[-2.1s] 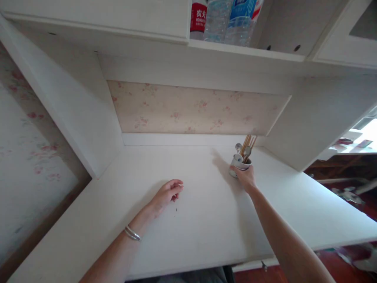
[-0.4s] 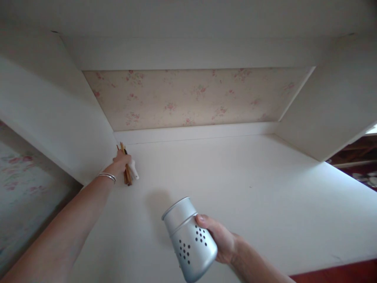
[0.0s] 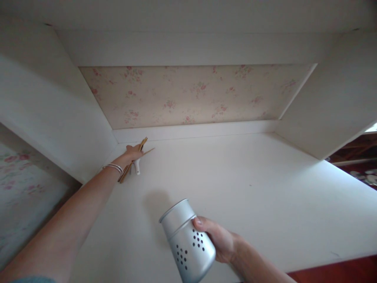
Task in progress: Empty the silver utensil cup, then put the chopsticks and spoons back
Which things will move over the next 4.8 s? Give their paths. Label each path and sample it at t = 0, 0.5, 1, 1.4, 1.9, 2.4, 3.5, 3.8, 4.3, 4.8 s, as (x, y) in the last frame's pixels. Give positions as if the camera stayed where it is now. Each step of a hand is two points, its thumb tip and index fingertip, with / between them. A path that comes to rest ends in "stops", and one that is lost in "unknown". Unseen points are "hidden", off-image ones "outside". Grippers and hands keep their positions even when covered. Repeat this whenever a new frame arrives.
silver utensil cup: (187, 241) (186, 244) (183, 209) (167, 189) (166, 148) (154, 145) stops
right hand: (195, 222)/(177, 234) (193, 226)/(174, 233) (189, 201)/(179, 202) (172, 188)/(170, 180) (161, 152)/(173, 145) (152, 154)/(163, 142) (180, 190)/(178, 190) (180, 191)/(177, 191) (179, 192)/(177, 193) (180, 192)/(178, 195)

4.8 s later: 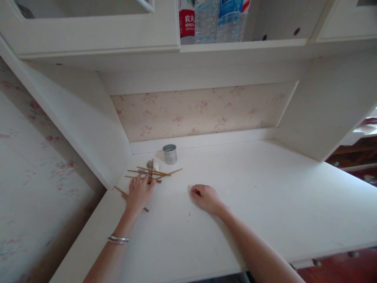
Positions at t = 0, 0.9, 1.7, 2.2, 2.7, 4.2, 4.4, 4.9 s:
silver utensil cup: (170, 154) (170, 154) (169, 154) (173, 154) (198, 183) stops
wooden chopstick: hidden hidden (157, 199) (155, 197) (155, 197) (160, 184) (187, 155) (208, 149)
wooden chopstick: (166, 175) (169, 179) (171, 205) (168, 207) stops
wooden chopstick: (151, 173) (153, 168) (152, 183) (150, 192) stops
white ceramic spoon: (157, 167) (158, 170) (157, 189) stops
left hand: (153, 181)/(148, 175) (161, 172)/(157, 166) (152, 186)/(149, 182) (137, 189)/(137, 194) (148, 189)/(149, 192) (134, 195)/(131, 200) stops
right hand: (194, 192)/(192, 195) (194, 192)/(192, 195) (169, 162)/(172, 151) (173, 156)/(174, 155) (199, 184)/(199, 183) (165, 198)/(163, 201) (181, 176)/(181, 174) (204, 160)/(203, 162)

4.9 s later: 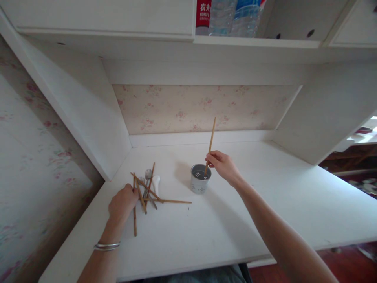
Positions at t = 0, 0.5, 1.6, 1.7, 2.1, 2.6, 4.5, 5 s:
wooden chopstick: (210, 146) (205, 151) (199, 158) stops
wooden chopstick: (135, 211) (135, 211) (135, 211) (134, 213) (146, 193) (197, 142) (200, 160) (200, 160)
wooden chopstick: (147, 188) (147, 188) (147, 188) (147, 188) (147, 188) (147, 188) (147, 188) (138, 177)
left hand: (136, 188)/(133, 193) (135, 189)/(133, 193) (135, 191)/(132, 196) (133, 192)/(131, 198) (136, 174)/(135, 182) (189, 134)/(189, 139) (208, 186)/(192, 167) (207, 186)/(193, 167)
right hand: (207, 157)/(206, 158) (203, 158)/(202, 158) (205, 166)/(206, 160) (207, 170)/(208, 162) (201, 184)/(208, 164) (199, 187)/(204, 169) (144, 188)/(147, 188) (145, 187)/(146, 185)

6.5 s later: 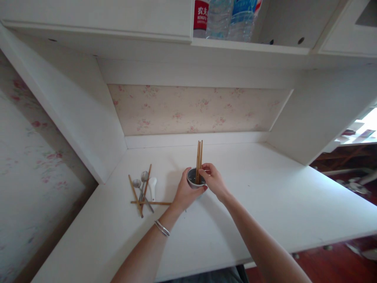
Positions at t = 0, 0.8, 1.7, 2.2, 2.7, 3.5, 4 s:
wooden chopstick: (135, 196) (138, 200) (150, 167) (193, 151) (195, 160) (195, 161) hidden
left hand: (206, 187)/(192, 168) (145, 178)/(142, 183) (152, 159)/(151, 166) (195, 150)/(194, 155) (197, 163)/(196, 169) (206, 188)/(194, 169) unknown
right hand: (200, 169)/(201, 167) (203, 178)/(205, 168) (205, 180)/(208, 168) (197, 189)/(205, 169) (197, 188)/(203, 170) (206, 190)/(210, 169) (157, 192)/(159, 194)

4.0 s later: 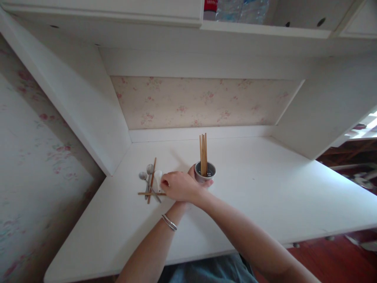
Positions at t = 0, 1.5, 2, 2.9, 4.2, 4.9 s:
wooden chopstick: (159, 194) (156, 191) (168, 179) (188, 138) (220, 158) (220, 158)
right hand: (164, 183)/(166, 185) (167, 190)/(164, 191) (166, 180)/(166, 180) (193, 152)/(192, 131) (214, 174)/(215, 160) (217, 175)/(217, 163)

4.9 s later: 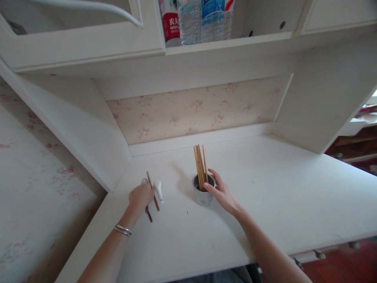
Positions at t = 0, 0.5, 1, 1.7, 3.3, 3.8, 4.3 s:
wooden chopstick: (153, 191) (155, 174) (191, 153) (197, 166) hidden hidden hidden
oval metal spoon: (145, 182) (145, 182) (145, 182) (145, 182) (142, 186) (137, 174) (202, 165)
left hand: (155, 187)/(150, 191) (155, 172)/(154, 179) (192, 154)/(193, 154) (198, 173)/(198, 171) unknown
right hand: (206, 183)/(208, 170) (203, 192)/(208, 170) (200, 197)/(206, 173) (201, 195)/(206, 173) (141, 198)/(143, 196) (137, 186)/(141, 184) (198, 167)/(199, 170)

